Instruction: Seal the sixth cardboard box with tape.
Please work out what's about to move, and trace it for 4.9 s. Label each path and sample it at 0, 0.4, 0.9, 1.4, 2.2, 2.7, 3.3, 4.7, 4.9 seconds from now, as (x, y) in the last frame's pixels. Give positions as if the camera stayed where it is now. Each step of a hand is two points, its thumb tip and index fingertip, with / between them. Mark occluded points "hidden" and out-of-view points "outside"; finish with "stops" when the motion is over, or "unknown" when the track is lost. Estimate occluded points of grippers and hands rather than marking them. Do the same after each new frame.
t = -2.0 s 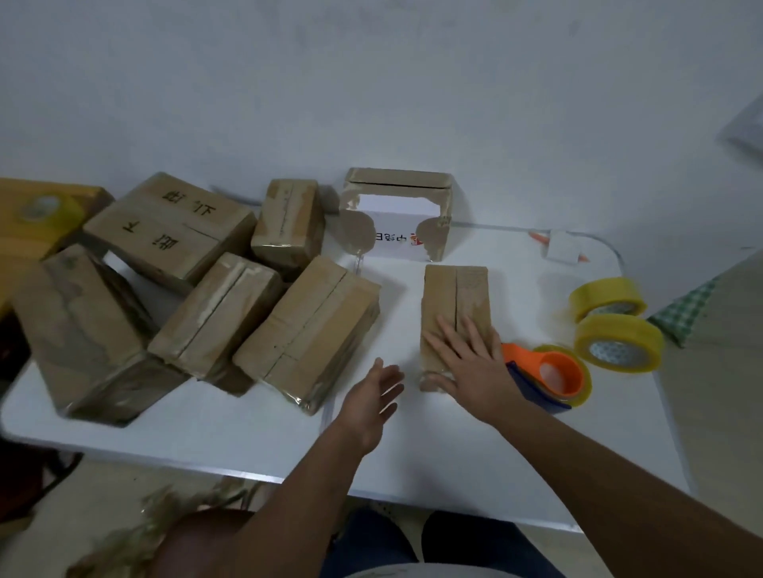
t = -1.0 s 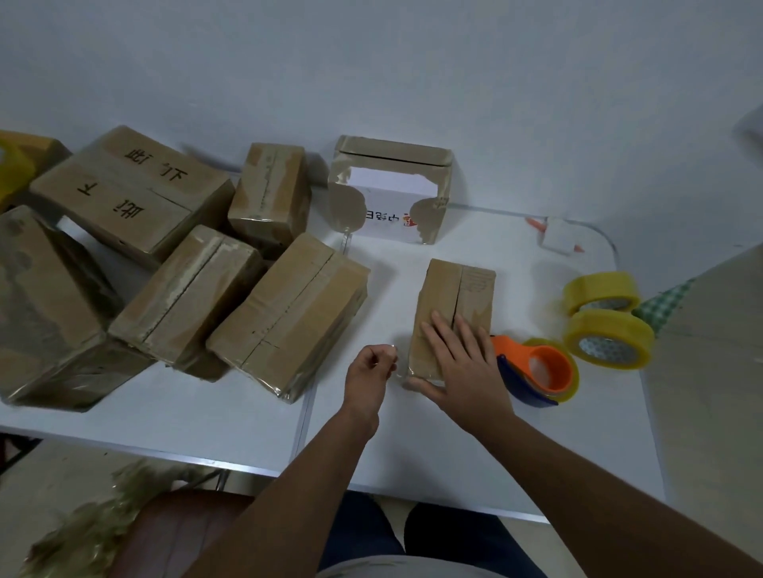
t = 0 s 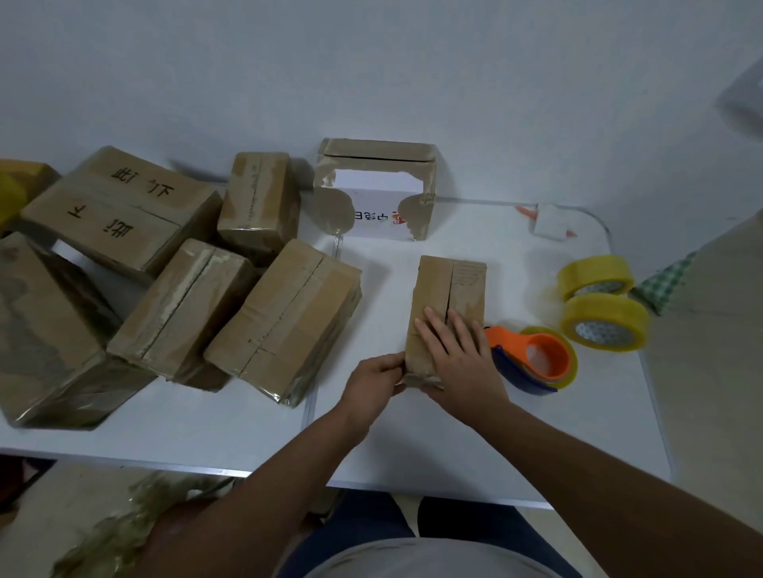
small narrow brown cardboard box: (446, 319) (446, 319) (422, 318) (407, 353) (418, 332) (422, 317) (437, 295) (433, 287) (433, 287)
orange and blue tape dispenser: (531, 359) (531, 359) (531, 359) (531, 359) (531, 359) (528, 351) (527, 336) (535, 343) (530, 343)
left hand: (400, 364)/(415, 352) (405, 376)/(396, 370) (354, 346)/(365, 330) (403, 385)/(402, 307) (421, 394)/(422, 328) (419, 369)/(426, 327) (432, 337)/(442, 307) (466, 308)/(476, 316) (459, 310)/(467, 317)
right hand: (416, 384)/(423, 322) (424, 386)/(423, 322) (402, 337)/(409, 300) (458, 323)/(476, 298) (483, 356)/(477, 365) (508, 370)/(526, 364) (542, 338)/(536, 339) (539, 316)/(542, 333) (529, 318)/(533, 332)

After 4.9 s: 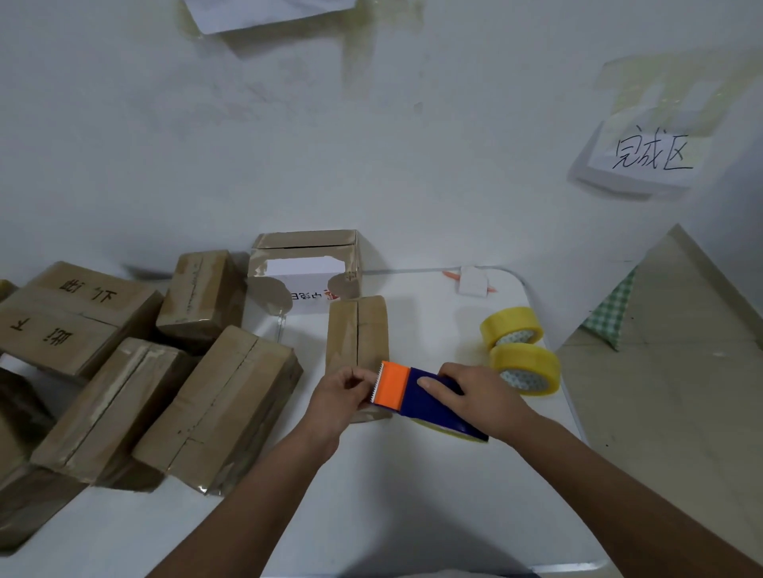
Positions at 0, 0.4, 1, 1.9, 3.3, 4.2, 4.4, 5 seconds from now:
orange and blue tape dispenser: (428, 400) (450, 408) (442, 401) (464, 386) (434, 399) (446, 407) (446, 406) (469, 398)
left hand: (369, 377)/(377, 383) (308, 386)/(313, 398) (304, 374)/(305, 390) (304, 390)/(302, 398) (285, 374)/(289, 382) (397, 386)/(408, 362) (387, 384)/(400, 362) (388, 387)/(394, 363)
right hand: (423, 377)/(437, 389) (436, 383)/(456, 398) (425, 381)/(446, 385) (439, 363)/(474, 374) (409, 380)/(449, 394) (428, 387)/(470, 400) (431, 389)/(470, 399) (450, 379)/(488, 392)

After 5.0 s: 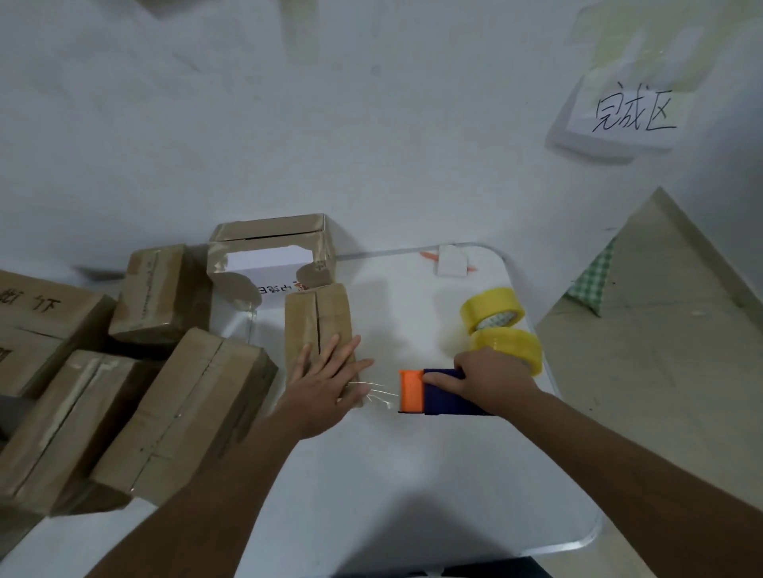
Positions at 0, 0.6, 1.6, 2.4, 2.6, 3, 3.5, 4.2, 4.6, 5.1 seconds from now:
small narrow brown cardboard box: (321, 344) (320, 345) (312, 366) (313, 381) (313, 381) (315, 380) stops
orange and blue tape dispenser: (447, 392) (425, 379) (393, 368) (392, 378) stops
left hand: (364, 383)/(370, 356) (362, 376)/(367, 344) (346, 388)/(353, 357) (334, 387)/(349, 365) (336, 395)/(346, 367) (344, 428)/(348, 376) (350, 427)/(336, 368) stops
right hand: (428, 372)/(468, 382) (415, 366)/(439, 357) (398, 361)/(406, 352) (391, 406)/(387, 414) (392, 406)/(389, 412) (392, 407)/(389, 411) (384, 399)/(387, 409) (372, 390)/(373, 399) (355, 390)/(358, 401) (357, 429)/(343, 397)

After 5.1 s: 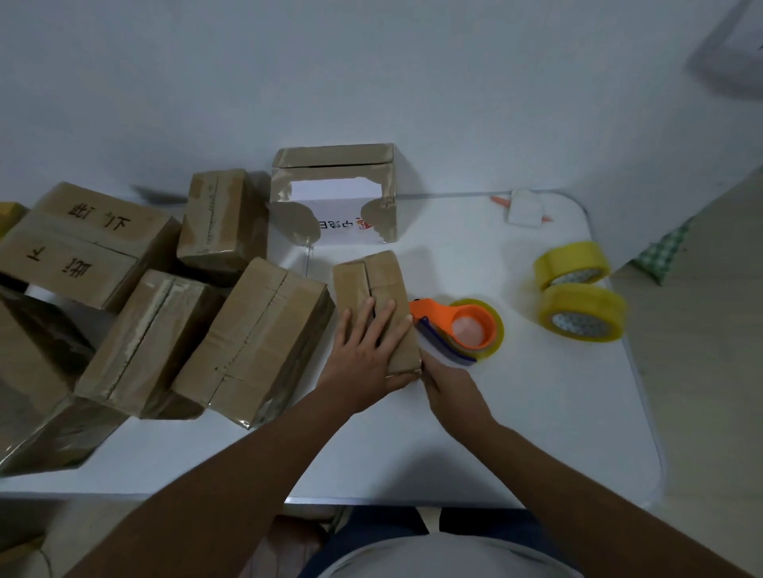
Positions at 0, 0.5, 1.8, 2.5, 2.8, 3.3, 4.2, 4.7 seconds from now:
small narrow brown cardboard box: (377, 317) (375, 316) (394, 328) (395, 328) (394, 328) (395, 327) (386, 321) (400, 269)
left hand: (414, 373)/(402, 317) (404, 380)/(402, 315) (320, 390)/(325, 392) (347, 379)/(352, 382) (346, 375)/(350, 374) (347, 398)/(350, 364) (333, 372)/(339, 362) (328, 319)/(347, 320)
right hand: (424, 374)/(410, 342) (433, 365)/(428, 368) (355, 398)/(349, 346) (354, 395)/(350, 344) (362, 400)/(350, 343) (362, 396)/(350, 344) (378, 365)/(404, 314) (429, 306)/(426, 301)

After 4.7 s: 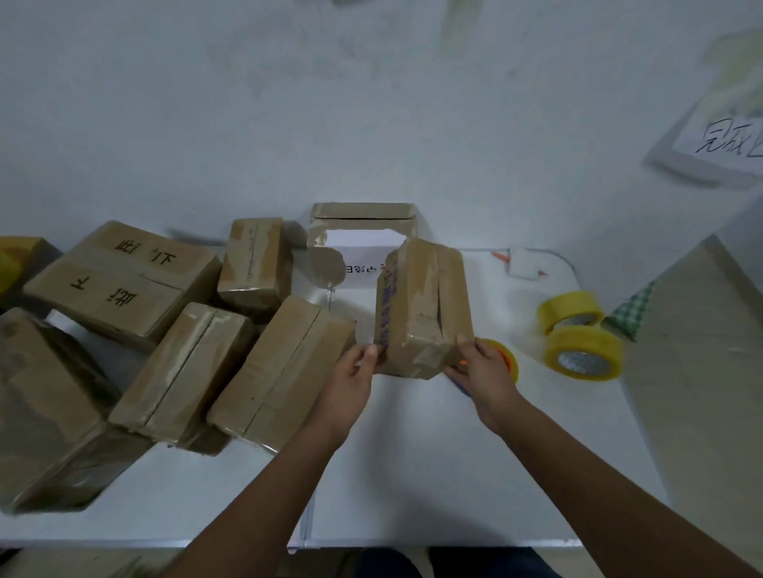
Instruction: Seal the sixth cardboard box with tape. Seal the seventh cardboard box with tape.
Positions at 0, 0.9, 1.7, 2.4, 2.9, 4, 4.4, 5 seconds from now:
small narrow brown cardboard box: (423, 309) (487, 256) stops
orange and blue tape dispenser: (494, 361) (494, 361) (494, 361) (494, 361) (494, 361) (486, 360) (508, 304) (481, 379)
cardboard box with torn white printed side: (361, 244) (361, 244) (363, 242) (422, 339) (415, 402) (409, 418) (463, 406) (462, 412)
left hand: (375, 346)/(388, 349) (403, 286)/(415, 282) (311, 208)/(306, 217) (347, 320)/(342, 323) (341, 408)/(338, 411) (341, 411)/(335, 388) (398, 388)/(397, 363) (396, 359)/(406, 355)
right hand: (460, 338)/(454, 335) (490, 247)/(507, 229) (414, 229)/(418, 218) (504, 340)/(498, 345) (494, 413)/(494, 406) (485, 370)/(494, 375) (521, 288)/(528, 318) (489, 357)/(499, 379)

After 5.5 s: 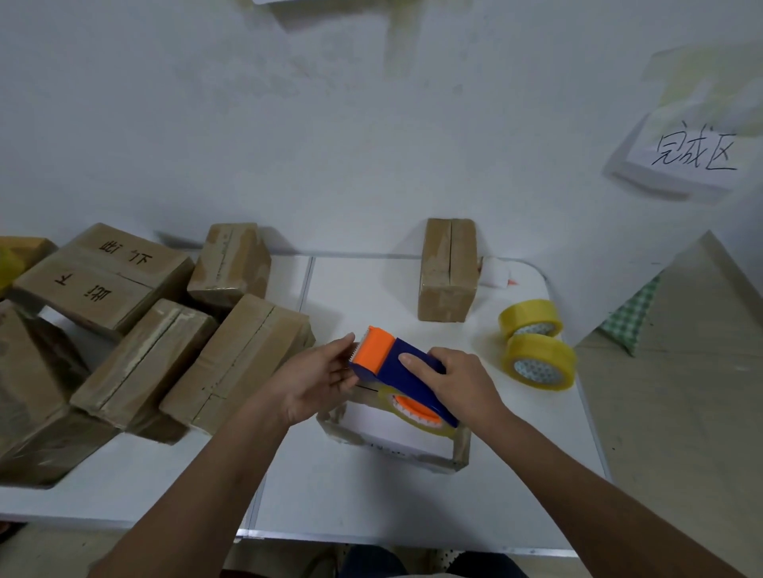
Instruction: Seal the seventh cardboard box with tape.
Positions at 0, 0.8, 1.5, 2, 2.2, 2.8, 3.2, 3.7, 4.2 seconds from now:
orange and blue tape dispenser: (407, 377) (400, 378) (423, 390) (416, 390) (413, 390) (413, 388) (413, 389) (448, 399) (494, 416)
left hand: (355, 338)/(366, 352) (344, 343)/(354, 352) (293, 361)/(295, 379) (324, 386)/(329, 390) (334, 387)/(335, 390) (325, 376)/(339, 380) (359, 437)/(372, 351) stops
right hand: (405, 356)/(419, 372) (391, 355)/(413, 367) (401, 369)/(441, 380) (395, 363)/(436, 377) (394, 364)/(435, 377) (392, 362)/(433, 375) (390, 363)/(431, 374) (417, 374)/(462, 381) (472, 398)/(505, 411)

